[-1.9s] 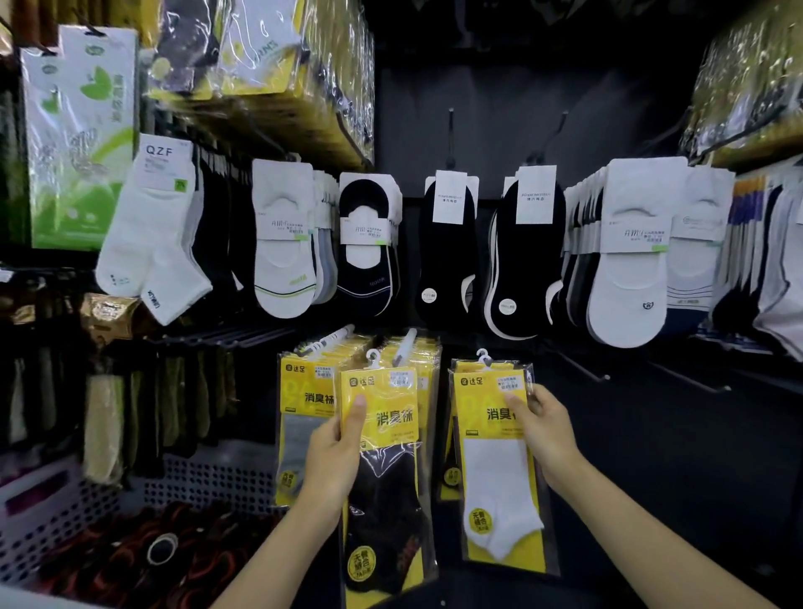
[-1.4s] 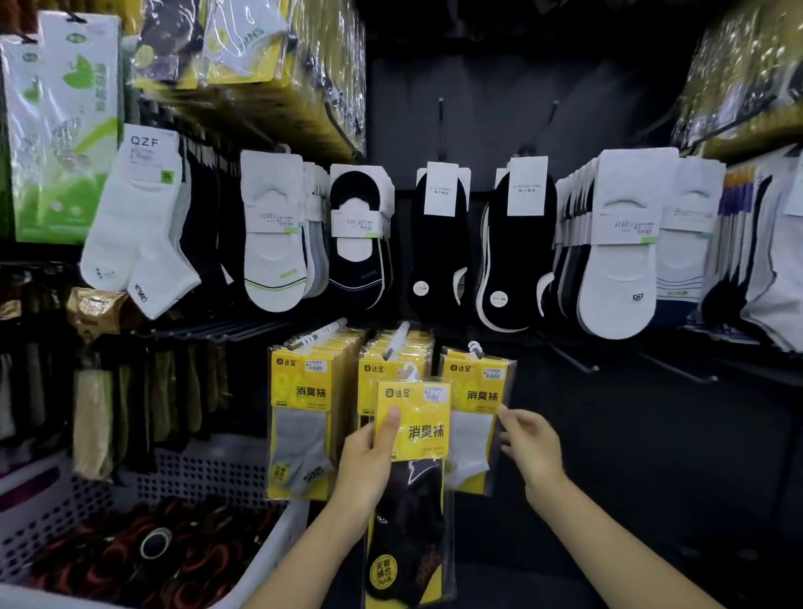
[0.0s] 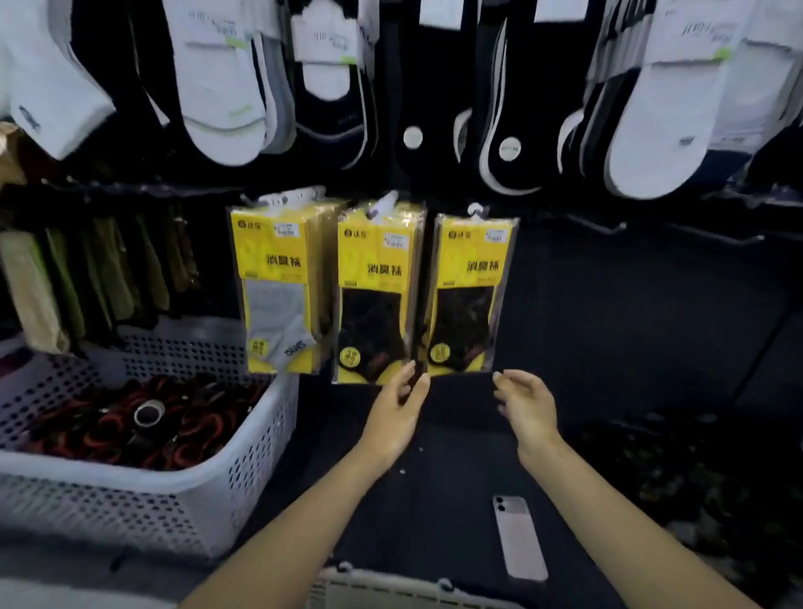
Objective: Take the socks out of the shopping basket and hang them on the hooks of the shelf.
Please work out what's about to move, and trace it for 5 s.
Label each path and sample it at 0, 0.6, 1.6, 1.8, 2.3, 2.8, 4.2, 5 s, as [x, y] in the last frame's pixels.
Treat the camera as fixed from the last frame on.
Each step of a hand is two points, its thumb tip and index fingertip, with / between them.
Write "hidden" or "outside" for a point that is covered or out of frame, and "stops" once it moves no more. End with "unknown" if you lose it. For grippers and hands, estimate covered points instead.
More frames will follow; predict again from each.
white socks with green logo in yellow pack: hidden outside outside outside outside [404, 558] [492, 335] [485, 284]
gray socks in yellow pack: hidden hidden hidden hidden hidden hidden [342, 325] [398, 372]
left hand: [427, 373]/[416, 357] outside outside outside outside [382, 494]/[396, 474] [330, 258]/[298, 302] [360, 301]/[359, 307]
right hand: [493, 373]/[497, 373] outside outside outside outside [441, 532]/[440, 491] [499, 272]/[493, 268] [424, 308]/[424, 304]

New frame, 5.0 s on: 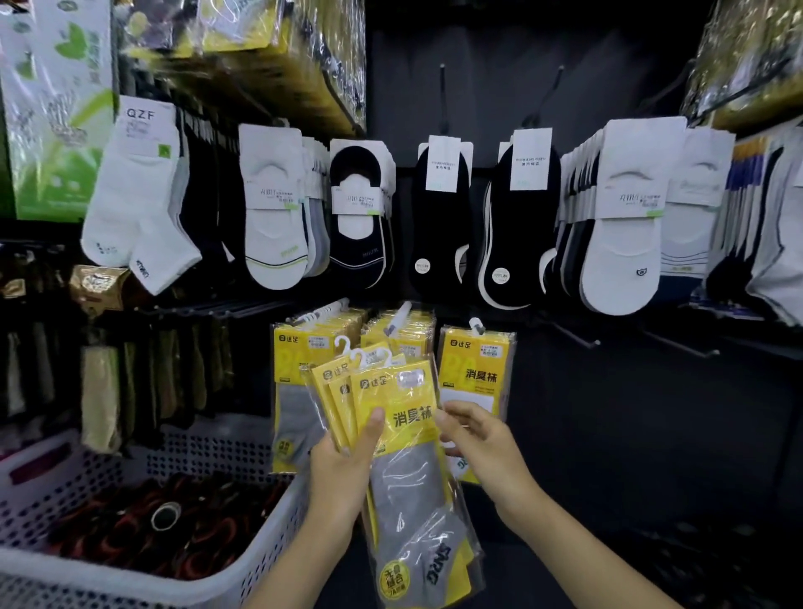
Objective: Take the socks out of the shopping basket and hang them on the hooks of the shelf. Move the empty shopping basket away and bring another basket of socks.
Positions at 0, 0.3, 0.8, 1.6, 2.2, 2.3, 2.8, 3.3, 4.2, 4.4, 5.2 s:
gray socks in yellow pack: [412, 480] [416, 496] [494, 440] [467, 406] [467, 406] [467, 406] hidden hidden hidden hidden hidden
black socks in yellow pack: hidden hidden [393, 465] [421, 493] [512, 470] [512, 449] [477, 413] [476, 344] hidden hidden hidden
white socks with green logo in yellow pack: hidden hidden hidden [384, 393] [397, 454] [391, 450] [401, 450] [458, 475] [478, 415] [477, 399] [468, 417]
left hand: [380, 407]/[379, 411] [395, 405]/[400, 401] [385, 384]/[391, 395] [418, 407]/[419, 402] [383, 385]/[369, 427] [376, 381]/[367, 422] [389, 384]/[384, 409] [456, 404]/[466, 408] [463, 374]/[444, 351] [465, 374]/[446, 352] outside
right hand: [434, 413]/[434, 409] [443, 417]/[447, 409] [521, 383]/[516, 385] [501, 405]/[492, 411] [530, 383]/[526, 383] [528, 368]/[526, 366] [500, 362]/[510, 370] [481, 393]/[473, 400] [491, 358]/[491, 374] [499, 368]/[503, 380] outside

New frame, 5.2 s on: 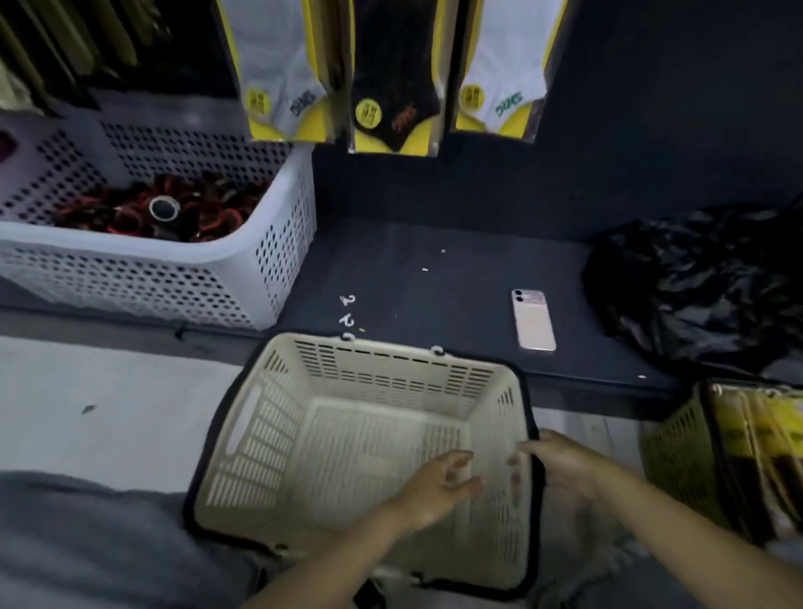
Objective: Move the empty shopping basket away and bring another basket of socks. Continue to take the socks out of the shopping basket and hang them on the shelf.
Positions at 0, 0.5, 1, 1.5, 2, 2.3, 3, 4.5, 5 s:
beige shopping basket: [366, 458] [238, 424] [322, 409] [322, 409] [322, 409] [322, 409] [322, 409] hidden hidden
green shopping basket: [734, 458] [734, 458] outside outside [762, 537] [604, 513] [520, 491] hidden hidden
black socks in yellow pack: hidden hidden outside outside outside outside outside [610, 160] [556, 36]
white socks in yellow pack: hidden hidden hidden hidden hidden hidden hidden [394, 142] outside
left hand: [486, 477]/[473, 450] [402, 439]/[383, 388] [648, 452]/[636, 433] [707, 474]/[685, 476] [560, 433]/[560, 466] [457, 422]/[445, 451] [376, 412]/[363, 435] [384, 56]/[369, 56] outside
right hand: [512, 452]/[499, 449] [411, 401]/[405, 392] [746, 483]/[756, 484] [729, 517]/[722, 477] [612, 463]/[588, 446] [582, 430]/[587, 413] [469, 433]/[482, 415] [669, 40]/[647, 34] outside

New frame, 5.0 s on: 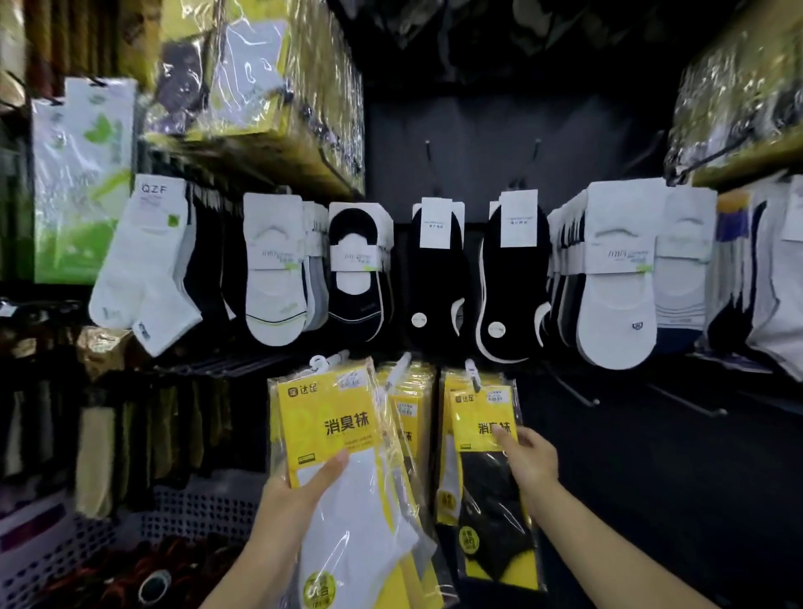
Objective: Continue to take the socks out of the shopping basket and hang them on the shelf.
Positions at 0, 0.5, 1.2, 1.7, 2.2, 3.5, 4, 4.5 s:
black socks in yellow pack: [493, 483] [479, 430] hidden hidden hidden hidden hidden hidden
gray socks in yellow pack: hidden hidden [487, 506] [480, 463] [480, 409] hidden hidden hidden
white socks in yellow pack: hidden hidden hidden [405, 496] [483, 538] [481, 416] [481, 416] hidden
white socks in yellow pack: [351, 492] [400, 532] [347, 525] [359, 525] [416, 553] [453, 549] [510, 514] [478, 463]
left hand: [348, 456]/[336, 442] [403, 503]/[394, 489] [352, 485]/[331, 474] [360, 486]/[344, 474] [416, 508]/[411, 495] [451, 506]/[439, 496] [471, 474]/[456, 453] [466, 449]/[444, 427]
right hand: [493, 427]/[495, 432] [454, 463]/[428, 474] [497, 425]/[491, 426] [511, 446]/[526, 454] [484, 485]/[473, 493] [482, 475]/[470, 485] [527, 451]/[519, 456] [494, 427]/[488, 449]

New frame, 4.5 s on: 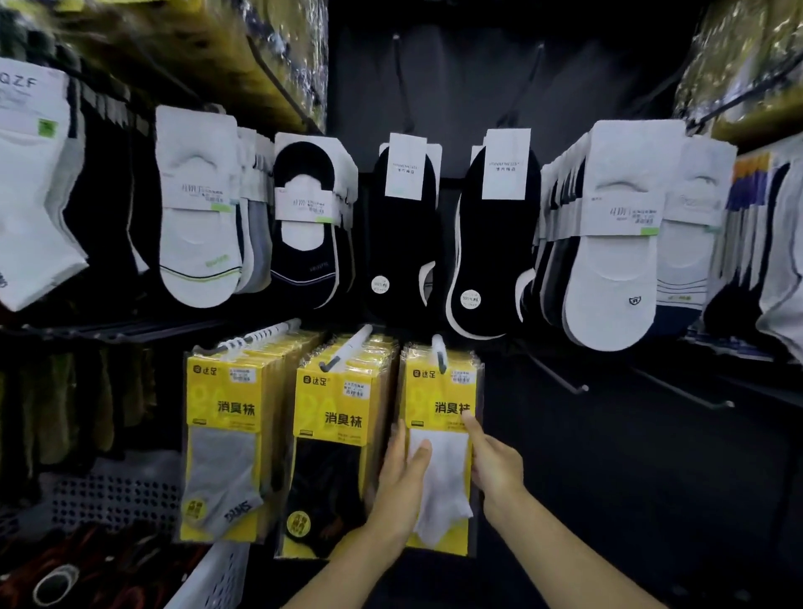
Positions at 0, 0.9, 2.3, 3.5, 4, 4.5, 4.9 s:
white socks in yellow pack: [439, 455] [435, 435] [435, 435] hidden hidden hidden hidden
black socks with red logo in yellow pack: hidden hidden outside [441, 467] [446, 385] hidden hidden
gray socks in yellow pack: hidden hidden hidden hidden [451, 573] [444, 527] [438, 487]
gray socks in yellow pack: hidden outside outside [287, 520] [345, 585] [266, 539] [267, 528]
left hand: [426, 438]/[403, 412] outside outside [298, 474]/[295, 464] [360, 539]/[358, 525] [279, 489]/[272, 478] [277, 482]/[272, 469]
right hand: [461, 413]/[452, 438] outside outside [474, 438]/[475, 443] [425, 504]/[420, 493] [456, 438]/[448, 438] [449, 429]/[450, 452]

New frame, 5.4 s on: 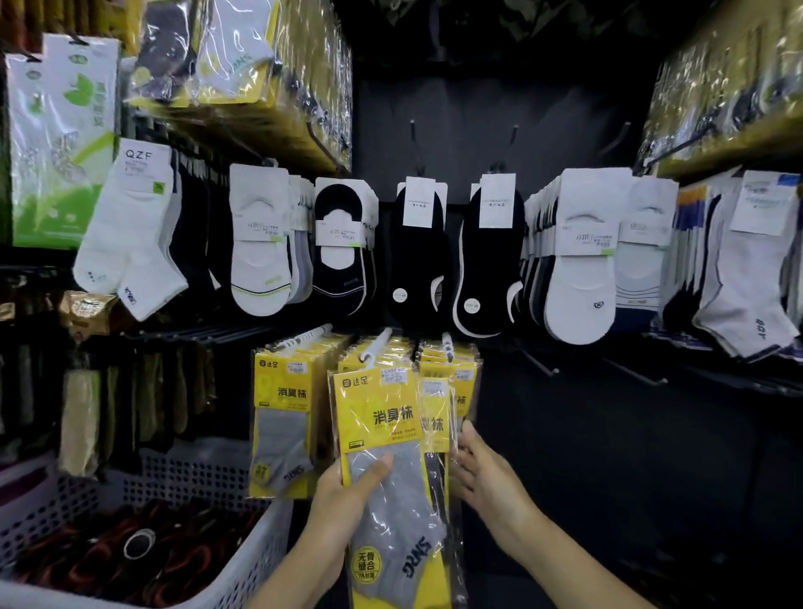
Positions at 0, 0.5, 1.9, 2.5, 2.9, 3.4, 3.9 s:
black socks with red logo in yellow pack: [438, 477] [469, 480] [452, 366] hidden hidden hidden hidden
gray socks in yellow pack: [393, 492] [360, 491] [430, 488] [454, 466] [451, 433] [444, 419] [444, 419]
left hand: [391, 459]/[389, 455] [358, 453]/[354, 443] [430, 458]/[425, 448] [424, 433]/[415, 414] [437, 409]/[420, 394] outside/[427, 597] outside
right hand: [457, 427]/[435, 438] [494, 432]/[484, 436] [453, 437]/[443, 440] [474, 422]/[466, 427] [465, 406]/[465, 413] outside outside

